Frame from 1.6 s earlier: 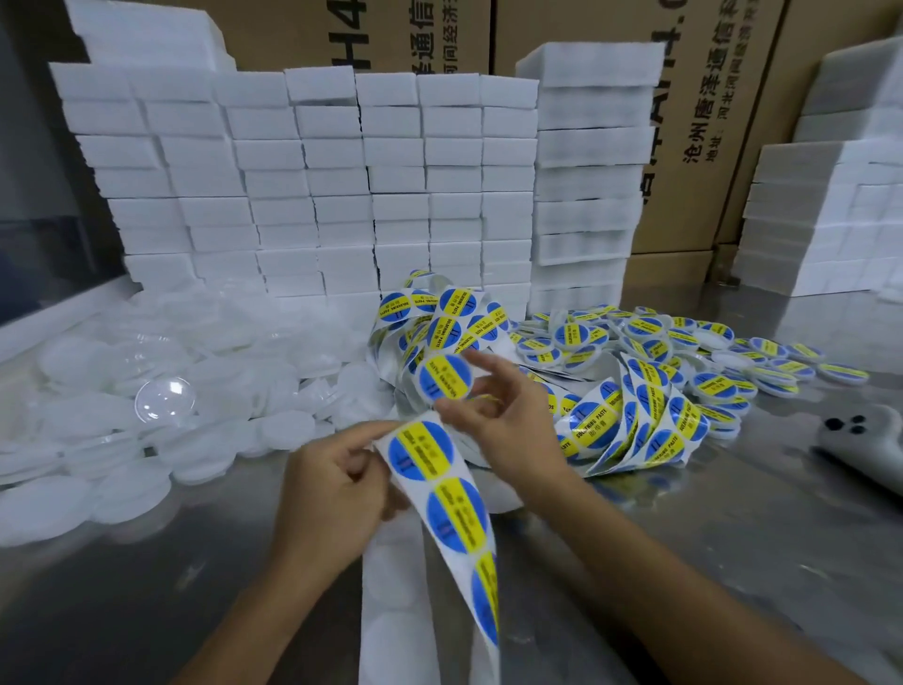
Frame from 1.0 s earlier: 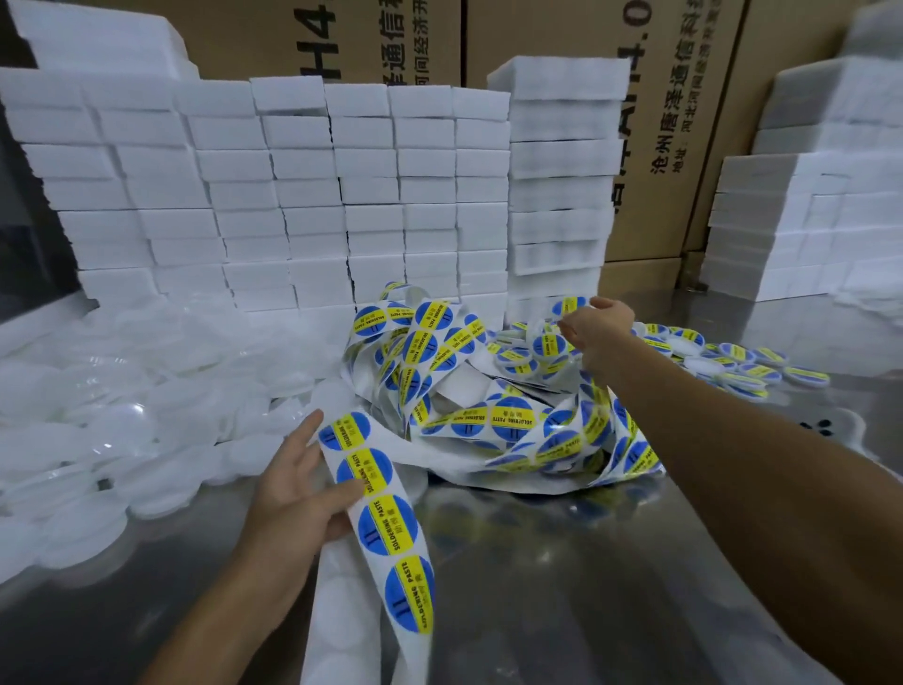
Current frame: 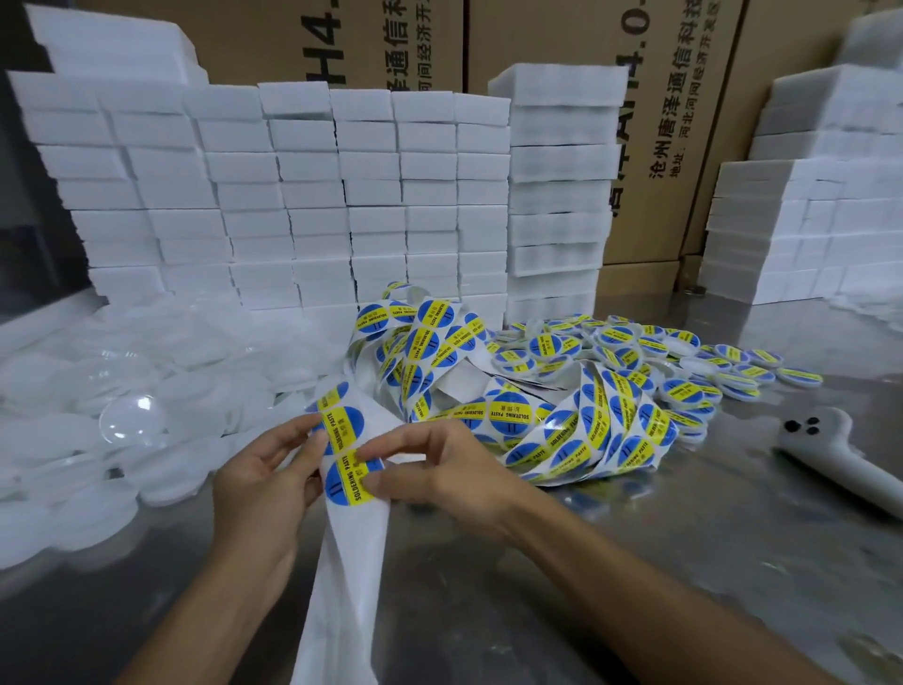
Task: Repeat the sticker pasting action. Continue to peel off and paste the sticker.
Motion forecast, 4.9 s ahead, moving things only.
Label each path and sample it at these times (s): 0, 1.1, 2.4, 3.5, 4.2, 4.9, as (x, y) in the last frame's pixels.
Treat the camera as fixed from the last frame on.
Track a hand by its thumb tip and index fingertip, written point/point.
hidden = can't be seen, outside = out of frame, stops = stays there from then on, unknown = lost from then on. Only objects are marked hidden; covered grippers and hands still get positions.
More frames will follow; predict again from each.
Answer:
long strip of blue and yellow stickers: (353, 480) (371, 488) (389, 430) (397, 410) stops
round white plastic lid: hidden hidden hidden (340, 432) (358, 419) (370, 427)
round blue and yellow sticker: (353, 477) (372, 429) (337, 455) (405, 413) (411, 377) (370, 425)
left hand: (325, 436)/(324, 416) (371, 469)/(374, 480) (317, 479)/(334, 458) (364, 446)/(324, 411) (340, 439)/(333, 429) (349, 442)/(347, 426)
right hand: (364, 481)/(357, 458) (380, 450)/(382, 447) (362, 470)/(354, 452) (384, 426)/(414, 356) (424, 390)/(419, 387) (394, 417)/(391, 410)

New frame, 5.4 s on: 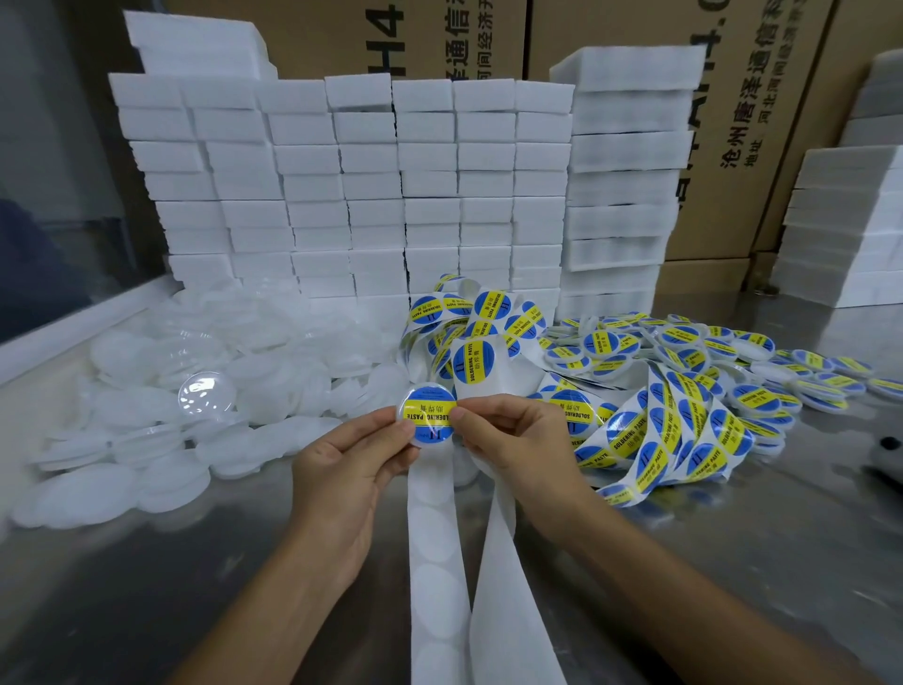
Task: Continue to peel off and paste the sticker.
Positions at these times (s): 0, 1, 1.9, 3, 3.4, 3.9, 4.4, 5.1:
long strip of blue and yellow stickers: (483, 387) (483, 387) (483, 387) (483, 387) (426, 473) (431, 491) (435, 467) (436, 465)
round white plastic lid: (427, 415) (438, 418) (421, 428) (442, 445) (443, 430) (434, 436) (490, 385) (645, 357)
round blue and yellow sticker: (427, 415) (439, 418) (421, 428) (442, 445) (443, 430) hidden hidden hidden
round blue and yellow sticker: hidden hidden hidden (427, 394) (421, 391) (400, 411) (396, 403) (405, 415)
left hand: (409, 426)/(399, 413) (433, 438)/(425, 430) (390, 419)/(394, 417) (411, 411)/(433, 423) (417, 444)/(414, 419) (407, 455)/(424, 431) (398, 441)/(412, 435) (401, 453)/(415, 448)
right hand: (452, 412)/(449, 404) (442, 408)/(447, 397) (424, 437)/(434, 414) (455, 408)/(446, 423) (440, 423)/(447, 406) (422, 448)/(418, 467) (505, 375)/(494, 372) (641, 355)/(638, 375)

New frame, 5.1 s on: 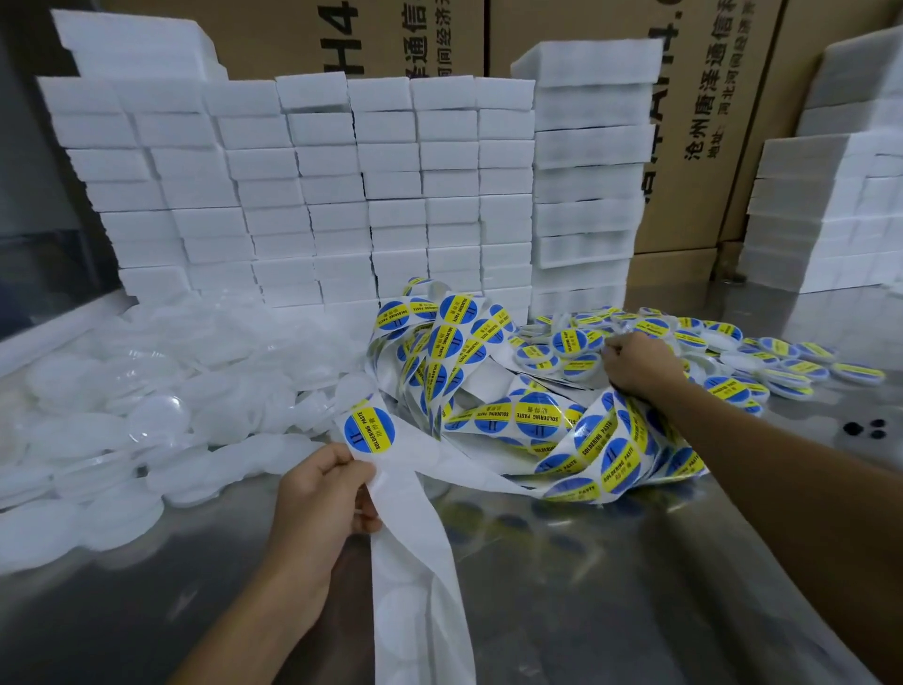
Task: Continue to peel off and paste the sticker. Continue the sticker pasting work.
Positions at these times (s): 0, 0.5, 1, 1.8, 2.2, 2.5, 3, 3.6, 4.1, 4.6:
long strip of blue and yellow stickers: (398, 483) (392, 491) (392, 513) (384, 495) (406, 519) (450, 527) stops
round blue and yellow sticker: (368, 429) (378, 439) (385, 424) (422, 401) (384, 434) (383, 448) (391, 425) (444, 419) (423, 398) (405, 424)
left hand: (366, 469)/(380, 463) (366, 476)/(391, 450) (391, 472)/(412, 454) (391, 468)/(381, 465) (384, 471)/(409, 472) (310, 481)/(290, 440) (319, 477)/(315, 485) (357, 431)/(372, 443) (373, 449)/(368, 436) (373, 447)/(368, 435)
right hand: (611, 352)/(610, 371) (500, 356)/(494, 362) (401, 455)/(395, 438) (438, 401)/(435, 394) (402, 439)/(400, 417) (400, 454)/(400, 428) (405, 445)/(410, 440) (413, 435)/(431, 401) (433, 409)/(434, 409) (424, 418)/(422, 423)

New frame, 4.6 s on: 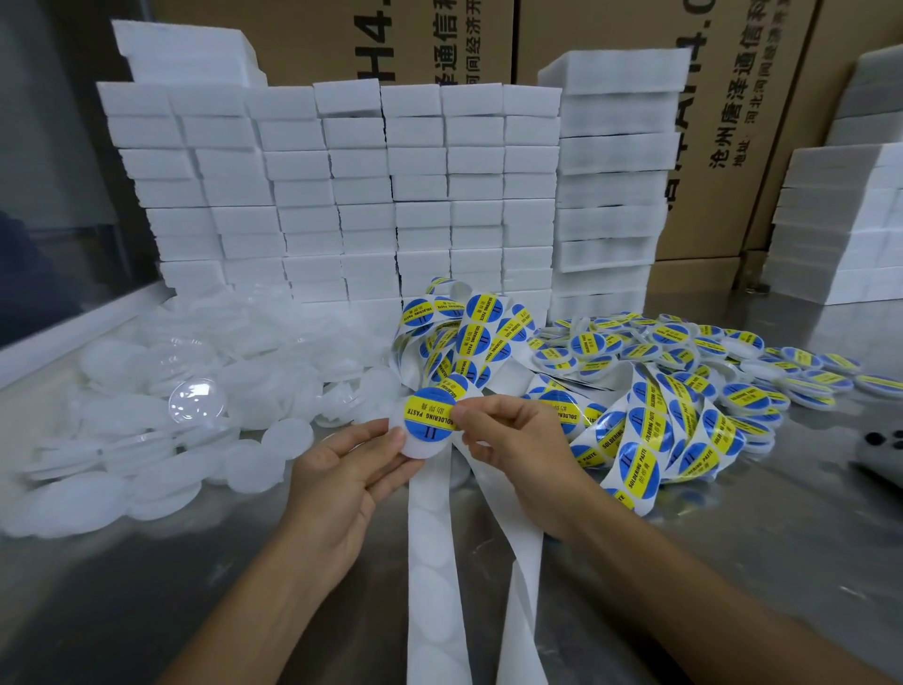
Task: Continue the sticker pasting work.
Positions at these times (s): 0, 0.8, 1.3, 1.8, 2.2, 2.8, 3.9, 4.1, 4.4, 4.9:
long strip of blue and yellow stickers: (494, 491) (494, 491) (494, 491) (494, 491) (494, 491) (494, 491) (436, 491) (434, 488) (427, 484) (428, 474)
round white plastic lid: (420, 429) (422, 428) (420, 415) (441, 425) (431, 428) (422, 461) (464, 421) (454, 443) (490, 379) (642, 340)
round blue and yellow sticker: (430, 414) (425, 426) (422, 414) (442, 422) (431, 428) (422, 461) (464, 420) (454, 443) (490, 379) hidden
left hand: (400, 434)/(395, 424) (408, 438)/(394, 427) (428, 440)/(407, 437) (438, 442)/(436, 453) (422, 435)/(416, 451) (406, 417)/(417, 446) (416, 463)/(407, 407) (413, 450)/(422, 420) (400, 459)/(402, 420) (409, 475)/(399, 392)
right hand: (448, 409)/(447, 413) (444, 421)/(444, 419) (422, 433)/(425, 403) (429, 419)/(453, 427) (439, 415)/(438, 407) (386, 483)/(403, 436) (435, 423)/(445, 396) (457, 413)/(437, 413) (503, 360)/(499, 354) (640, 341)/(645, 335)

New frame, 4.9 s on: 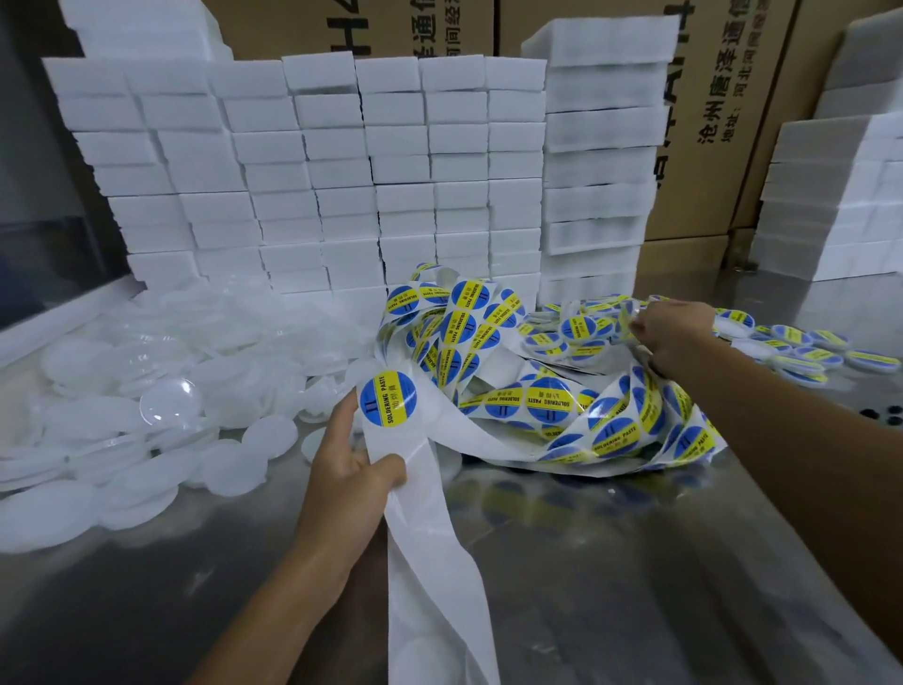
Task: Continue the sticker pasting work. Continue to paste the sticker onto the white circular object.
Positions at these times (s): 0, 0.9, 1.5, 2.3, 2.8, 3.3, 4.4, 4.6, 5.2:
long strip of blue and yellow stickers: (415, 473) (414, 510) (416, 510) (388, 500) (460, 496) stops
round white plastic lid: (319, 445) (319, 445) (319, 445) (329, 459) (334, 466) (382, 430) (402, 412) (402, 413) (410, 416)
round blue and yellow sticker: (388, 398) (385, 416) (404, 411) (449, 384) (452, 394) (451, 376) (443, 375) (442, 390) (415, 411)
left hand: (398, 471)/(383, 385) (396, 464)/(421, 442) (404, 440)/(420, 440) (330, 449)/(358, 446) (349, 465)/(337, 449) (399, 440)/(383, 403) (383, 429)/(374, 420) (384, 430)/(375, 421) (394, 428)/(389, 417)
right hand: (632, 324)/(637, 317) (406, 439)/(400, 416) (424, 424)/(423, 415) (464, 396)/(464, 387) (466, 394)/(472, 373) (462, 389)/(465, 386) (456, 387)/(457, 381) (453, 391)/(449, 392) (441, 408)/(434, 403)

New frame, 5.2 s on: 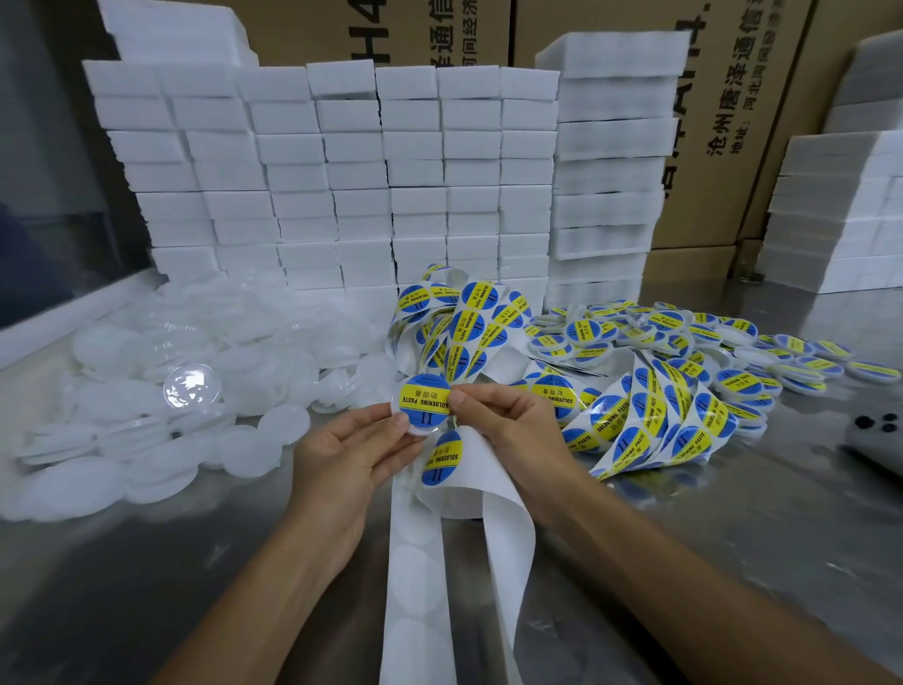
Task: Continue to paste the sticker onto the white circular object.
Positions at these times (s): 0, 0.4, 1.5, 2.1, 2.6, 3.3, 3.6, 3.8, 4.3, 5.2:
long strip of blue and yellow stickers: (471, 469) (471, 469) (471, 469) (471, 469) (471, 469) (471, 469) (485, 487) (469, 474) (444, 457) (442, 453)
round white plastic lid: (420, 405) (419, 404) (427, 399) (430, 404) (438, 407) (435, 403) (448, 395) (461, 388) (586, 309) hidden
round blue and yellow sticker: (425, 401) (422, 402) (430, 397) (433, 403) (442, 401) (434, 402) (448, 395) (460, 388) (585, 309) hidden
left hand: (404, 417)/(400, 407) (405, 415)/(397, 406) (422, 418)/(404, 406) (436, 422)/(421, 383) (439, 429)/(433, 389) (413, 397)/(408, 393) (484, 475)/(454, 428) (435, 461)/(425, 431) (408, 452)/(408, 414) (405, 432)/(401, 401)
right hand: (450, 399)/(443, 395) (451, 400)/(443, 395) (444, 400)/(467, 369) (439, 404)/(440, 411) (436, 401)/(452, 423) (446, 410)/(443, 409) (464, 396)/(457, 421) (474, 387)/(467, 399) (590, 301)/(596, 282) (472, 408)/(453, 368)

